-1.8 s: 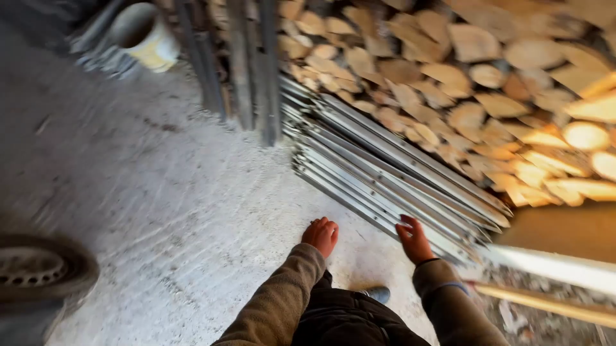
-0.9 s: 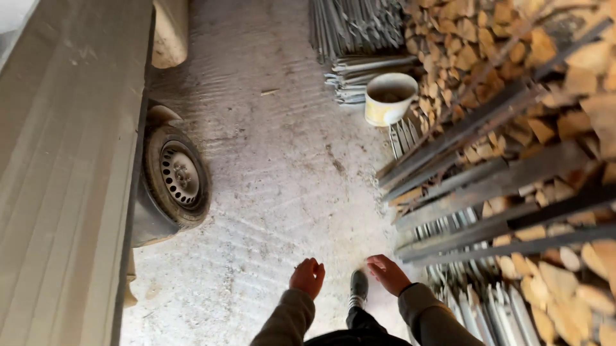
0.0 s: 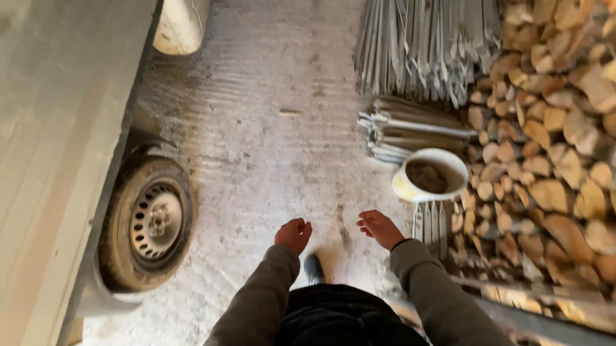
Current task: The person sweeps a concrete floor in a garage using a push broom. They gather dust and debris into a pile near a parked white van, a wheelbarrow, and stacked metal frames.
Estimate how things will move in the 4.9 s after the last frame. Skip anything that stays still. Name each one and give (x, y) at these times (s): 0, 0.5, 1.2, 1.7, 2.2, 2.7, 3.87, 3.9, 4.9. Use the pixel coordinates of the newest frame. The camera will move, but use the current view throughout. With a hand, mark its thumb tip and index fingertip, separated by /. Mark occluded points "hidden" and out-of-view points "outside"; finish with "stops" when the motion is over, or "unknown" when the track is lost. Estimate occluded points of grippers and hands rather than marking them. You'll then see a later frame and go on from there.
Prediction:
left hand: (311, 226)/(303, 235) (308, 130)/(305, 148) (309, 23)/(310, 47) outside/(297, 8) outside outside outside outside outside
right hand: (363, 219)/(361, 216) (359, 120)/(361, 134) (357, 26)/(358, 41) outside outside outside outside outside outside

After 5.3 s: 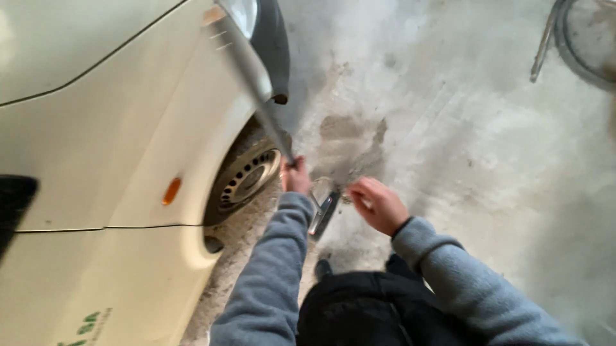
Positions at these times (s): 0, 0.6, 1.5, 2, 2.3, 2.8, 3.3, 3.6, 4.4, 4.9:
push broom with long grey handle: (274, 133) (492, 113) (505, 50) (474, 88) (480, 65) (476, 70) (413, 83) (397, 145) (416, 154) (401, 132)
left hand: (300, 153)/(296, 156) (449, 152)/(440, 142) (496, 52)/(487, 48) (460, 100)/(455, 94) (460, 80)/(459, 75) (473, 75)/(465, 72) (417, 86)/(407, 85) (406, 96)/(409, 108) (411, 106)/(418, 113) (397, 86)/(402, 93)
right hand: (352, 196)/(348, 193) (461, 125)/(462, 125) (554, 4)/(557, 5) (511, 48)/(512, 48) (522, 20)/(528, 23) (527, 34)/(527, 37) (477, 81)/(482, 86) (430, 114)/(408, 99) (396, 143)/(393, 140) (375, 123)/(381, 123)

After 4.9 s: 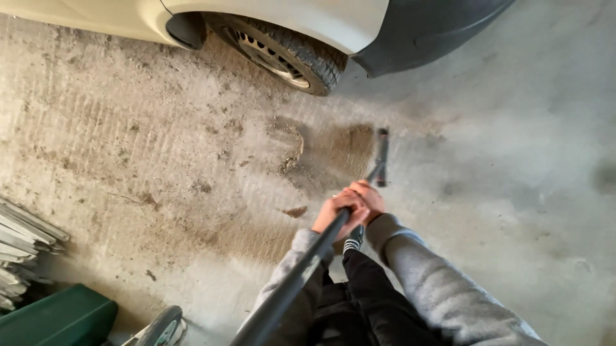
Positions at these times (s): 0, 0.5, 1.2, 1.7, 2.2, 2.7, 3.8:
push broom with long grey handle: (340, 219) (316, 222) (311, 225) (332, 226) (303, 242) (339, 256) (276, 281)
left hand: (367, 211)/(359, 218) (331, 203)/(323, 214) (317, 209)/(317, 218) (342, 211)/(338, 222) (304, 231)/(302, 241) (340, 254)/(334, 257) (272, 274)/(268, 282)
right hand: (343, 190)/(347, 196) (317, 186)/(317, 195) (311, 196)/(315, 200) (334, 190)/(336, 198) (293, 218)/(299, 212) (336, 221)/(343, 223) (269, 233)/(276, 244)

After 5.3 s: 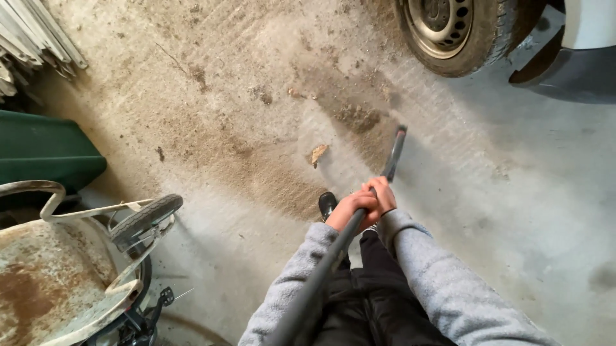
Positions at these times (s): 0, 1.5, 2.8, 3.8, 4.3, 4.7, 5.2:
push broom with long grey handle: (359, 216) (339, 193) (330, 186) (343, 152) (354, 147) (370, 145) (353, 139)
left hand: (378, 209)/(369, 215) (360, 178)/(352, 188) (352, 172)/(342, 184) (369, 131)/(357, 143) (379, 122)/(366, 131) (399, 120)/(387, 131) (374, 122)/(368, 126)
right hand: (363, 187)/(369, 193) (331, 156)/(334, 161) (330, 176)/(339, 157) (348, 124)/(356, 131) (345, 123)/(354, 128) (370, 114)/(373, 117) (340, 106)/(348, 113)

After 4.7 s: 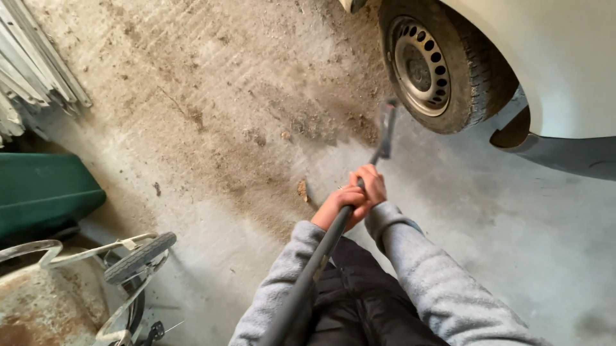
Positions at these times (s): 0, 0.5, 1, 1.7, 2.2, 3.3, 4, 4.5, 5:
push broom with long grey handle: (346, 213) (331, 205) (350, 204) (468, 188) (441, 217) (355, 183) (351, 195) (388, 204) (340, 210)
left hand: (369, 203)/(357, 213) (348, 197)/(341, 202) (371, 192)/(361, 201) (468, 202)/(460, 185) (405, 181)/(416, 174) (341, 185)/(352, 182) (345, 195)/(351, 193) (398, 217)/(386, 214) (351, 220)/(342, 221)
right hand: (350, 175)/(353, 178) (322, 167)/(330, 173) (349, 171)/(357, 179) (413, 154)/(415, 150) (424, 193)/(427, 185) (361, 212)/(360, 205) (356, 224)/(355, 215) (398, 237)/(396, 223) (347, 244)/(346, 226)

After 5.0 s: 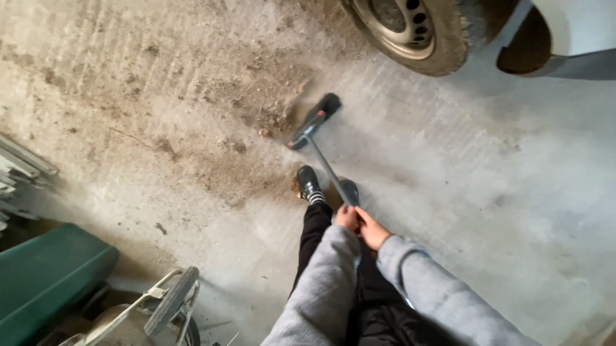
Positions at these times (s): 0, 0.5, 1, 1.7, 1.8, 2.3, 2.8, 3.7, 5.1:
push broom with long grey handle: (341, 192) (295, 167) (381, 169) (298, 168) (312, 170) (400, 177) (374, 138) (338, 98) (322, 95)
left hand: (356, 199)/(348, 200) (316, 178)/(309, 176) (334, 178)/(339, 168) (289, 186)/(294, 175) (292, 181)/(298, 171) (308, 169)/(316, 160) (291, 171)/(297, 162) (298, 148)/(303, 140) (292, 149)/(295, 140)
right hand: (359, 228)/(352, 208) (312, 210)/(305, 190) (394, 205)/(395, 190) (312, 206)/(311, 190) (322, 205)/(323, 187) (403, 209)/(408, 190) (376, 169)/(380, 149) (351, 139)/(350, 115) (342, 130)/(339, 113)

